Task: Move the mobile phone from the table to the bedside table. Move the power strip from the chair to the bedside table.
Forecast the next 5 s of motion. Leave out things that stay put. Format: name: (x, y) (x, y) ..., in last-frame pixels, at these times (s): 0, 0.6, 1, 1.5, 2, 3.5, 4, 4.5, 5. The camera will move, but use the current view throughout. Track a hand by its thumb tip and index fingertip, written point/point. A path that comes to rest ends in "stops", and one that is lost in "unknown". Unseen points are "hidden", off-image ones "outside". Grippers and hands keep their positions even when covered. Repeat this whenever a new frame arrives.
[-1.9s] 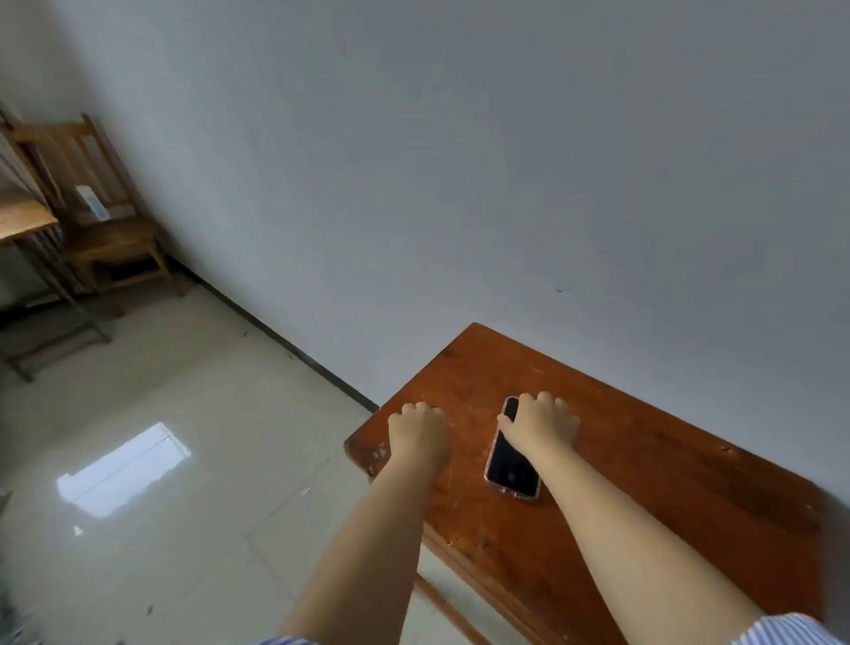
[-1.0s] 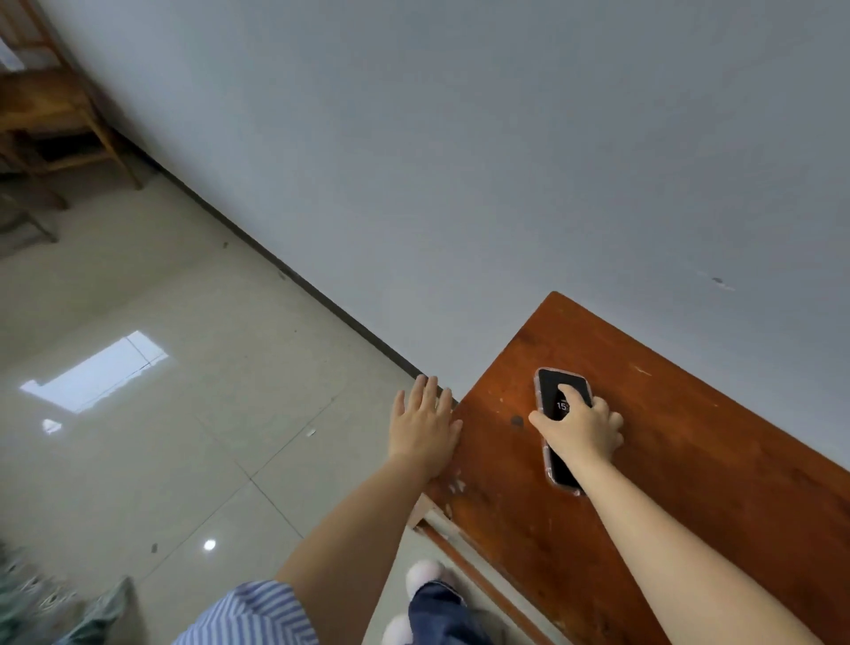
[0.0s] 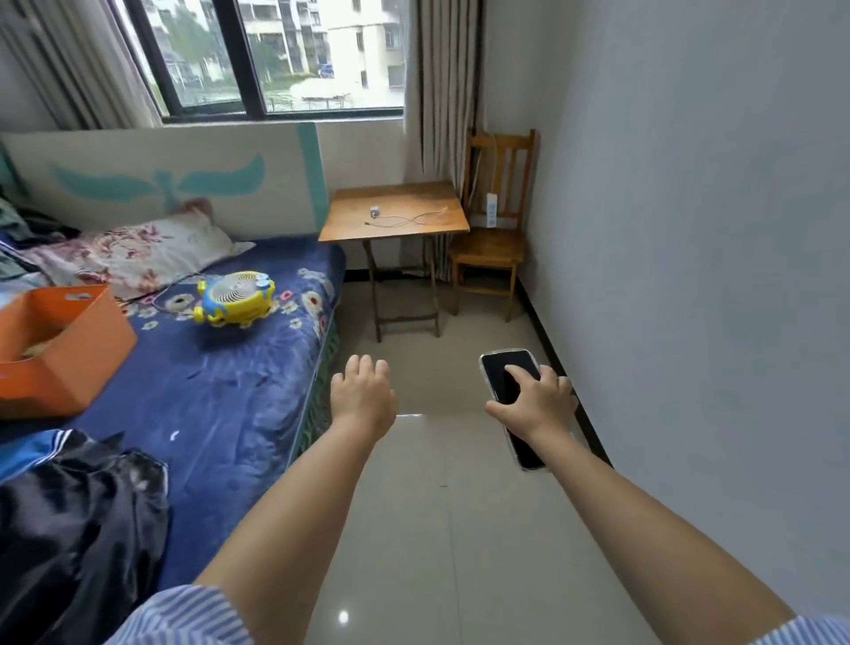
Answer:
black phone in clear case: (521, 407) (464, 219) (448, 183) (417, 178) (362, 206) (346, 212) stops
left hand: (386, 386)/(377, 370) (381, 213)/(374, 208) (381, 179)/(378, 177) (369, 183)/(365, 183) (331, 216)/(328, 219) (418, 159)/(416, 158) (458, 139)/(458, 138) (490, 146)/(486, 149) (487, 145)/(489, 146)
right hand: (490, 399)/(507, 363) (447, 215)/(456, 199) (433, 180)/(441, 168) (404, 175)/(409, 169) (352, 204)/(355, 202) (438, 155)/(441, 154) (488, 134)/(491, 132) (506, 134)/(504, 132) (504, 138)/(504, 138)

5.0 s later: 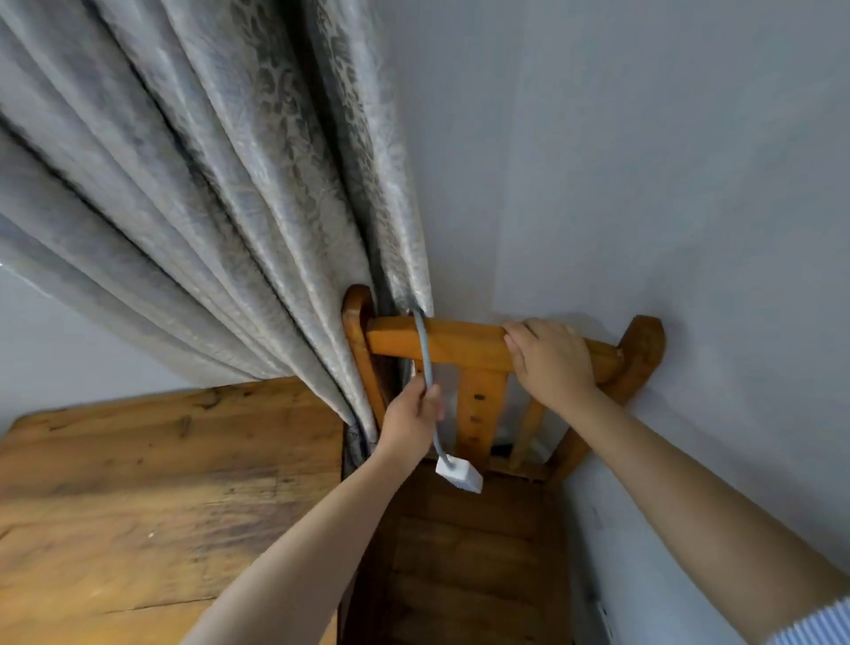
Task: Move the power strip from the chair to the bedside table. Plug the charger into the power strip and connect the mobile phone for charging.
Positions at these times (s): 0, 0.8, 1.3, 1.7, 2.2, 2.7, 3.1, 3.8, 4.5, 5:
white power strip: (460, 473) (374, 449) outside outside outside (80, 549) (110, 525) (74, 546) stops
left hand: (433, 384)/(440, 407) (277, 294)/(292, 308) (159, 442)/(160, 482) outside (30, 624)/outside (99, 560)/(114, 553) (127, 556)/(150, 542) outside outside outside
right hand: (515, 340)/(512, 332) (482, 368)/(459, 334) (286, 423)/(269, 389) (165, 533)/(171, 561) (154, 636)/outside (198, 598)/(223, 589) (210, 601)/(238, 592) outside outside outside/(16, 627)

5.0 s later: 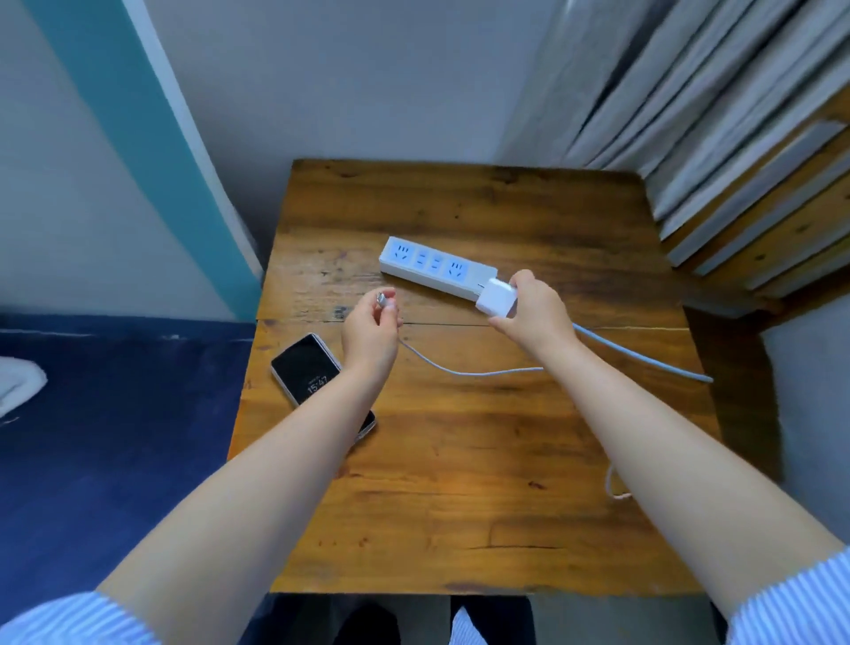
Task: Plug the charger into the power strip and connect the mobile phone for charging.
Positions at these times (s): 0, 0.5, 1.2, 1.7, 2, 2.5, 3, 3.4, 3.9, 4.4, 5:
black phone in clear case: (316, 382) (316, 382) (316, 382) (316, 382) (316, 382) (316, 382) (316, 382) (316, 382) (325, 385) (353, 370) (393, 344)
white charger plug: (495, 298) (491, 247) (464, 247) hidden hidden hidden (464, 259) stops
white charging cable: (491, 374) (570, 342) (546, 335) (545, 333) (545, 334) (544, 333) (546, 340) (561, 331) (563, 329) (569, 331) (572, 326)
left hand: (383, 298)/(395, 288) (412, 271)/(421, 289) (402, 300)/(395, 311) (401, 306)/(392, 307) (398, 308)/(389, 307) (375, 333)/(381, 323) (348, 368)/(347, 365) (380, 390)/(384, 385) (372, 382)/(289, 395) (370, 345)/(360, 385) (393, 370)/(395, 368)
right hand: (489, 318)/(510, 288) (505, 258)/(490, 235) (474, 242)/(459, 240) (469, 243)/(475, 247) (465, 254)/(458, 258) (461, 273)/(452, 259) (426, 378)/(417, 391) (420, 403)/(411, 409) (461, 376)/(441, 378) (457, 365)/(448, 372) (460, 344)/(453, 346)

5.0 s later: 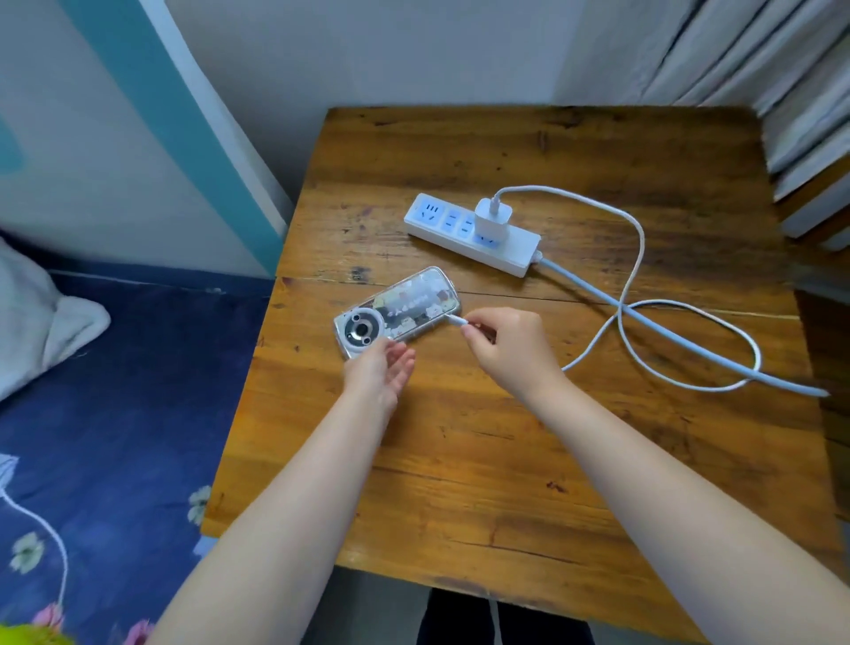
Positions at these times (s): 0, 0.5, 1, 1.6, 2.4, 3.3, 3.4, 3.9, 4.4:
black phone in clear case: (397, 314) (399, 309) (384, 291) (389, 335) (389, 355) (403, 376) (410, 373) (408, 371) (396, 320)
left hand: (395, 342)/(399, 340) (430, 330)/(389, 279) (398, 276)/(397, 278) (384, 338)/(399, 326) (383, 336)/(395, 333) (423, 352)/(433, 344) (434, 346)/(442, 337) (422, 410)/(416, 351) (400, 341)/(401, 302)
right hand: (464, 319)/(459, 320) (513, 316)/(507, 314) (518, 295)/(509, 297) (481, 331)/(475, 328) (466, 344)/(462, 346) (483, 382)/(483, 387) (489, 379)/(488, 381) (498, 389)/(500, 395) (488, 336)/(475, 330)

